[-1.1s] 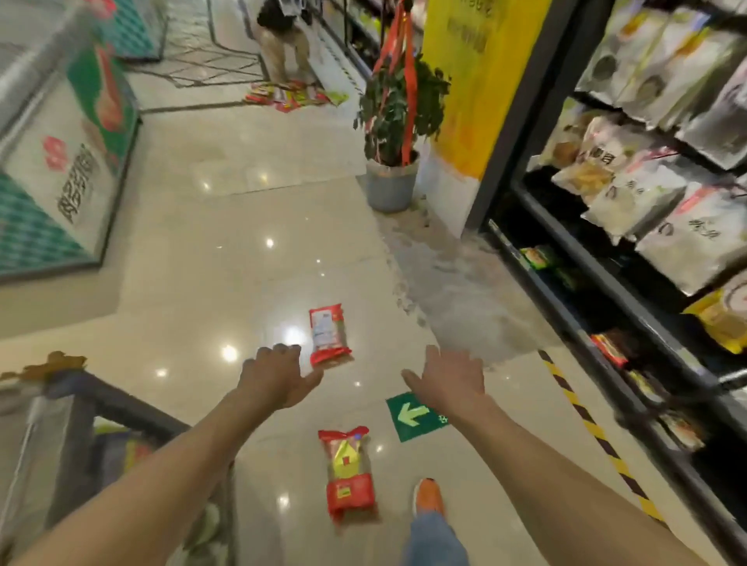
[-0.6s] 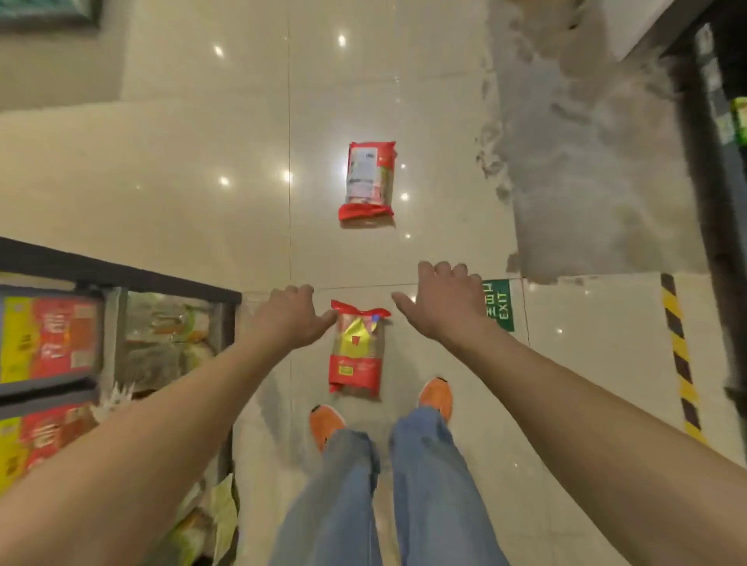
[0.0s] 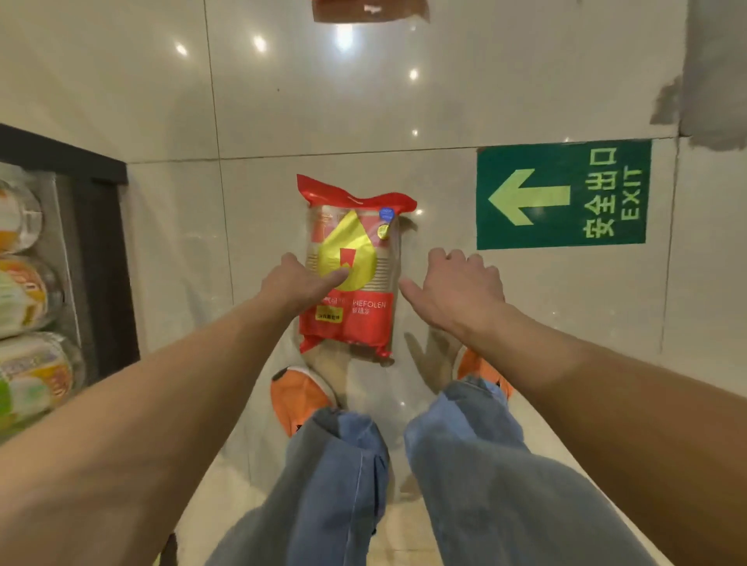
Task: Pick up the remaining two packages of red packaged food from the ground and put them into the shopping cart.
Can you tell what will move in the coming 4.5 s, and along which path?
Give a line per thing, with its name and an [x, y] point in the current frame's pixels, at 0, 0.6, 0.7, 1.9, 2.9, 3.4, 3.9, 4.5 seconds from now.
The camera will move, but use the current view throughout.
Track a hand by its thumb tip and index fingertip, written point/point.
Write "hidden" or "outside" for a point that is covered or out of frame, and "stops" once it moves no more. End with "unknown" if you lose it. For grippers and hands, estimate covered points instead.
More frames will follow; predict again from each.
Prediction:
red pack of paper cups with gold emblem: [351, 271] [282, 225] [231, 173] outside hidden hidden hidden hidden
left hand: [349, 268]/[293, 263] [292, 221]/[249, 224] [243, 166]/[198, 174] outside unknown
right hand: [400, 275]/[435, 262] [368, 220]/[412, 205] [354, 172]/[405, 162] outside unknown

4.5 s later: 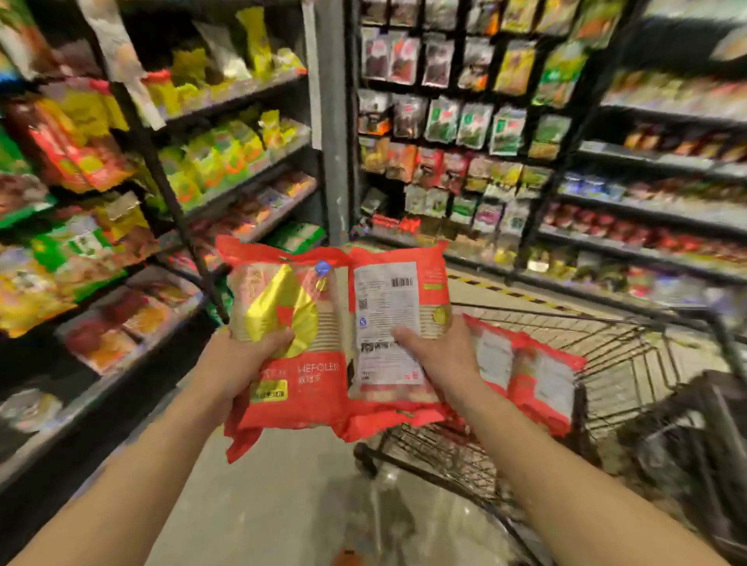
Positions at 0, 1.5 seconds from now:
red pack of paper cups with gold emblem: [288, 340] [503, 354]
red pack of paper cups with white label: [399, 335] [560, 383]
left hand: [297, 331]/[281, 331] [519, 346]/[493, 341]
right hand: [392, 329]/[423, 321] [562, 373]/[577, 385]

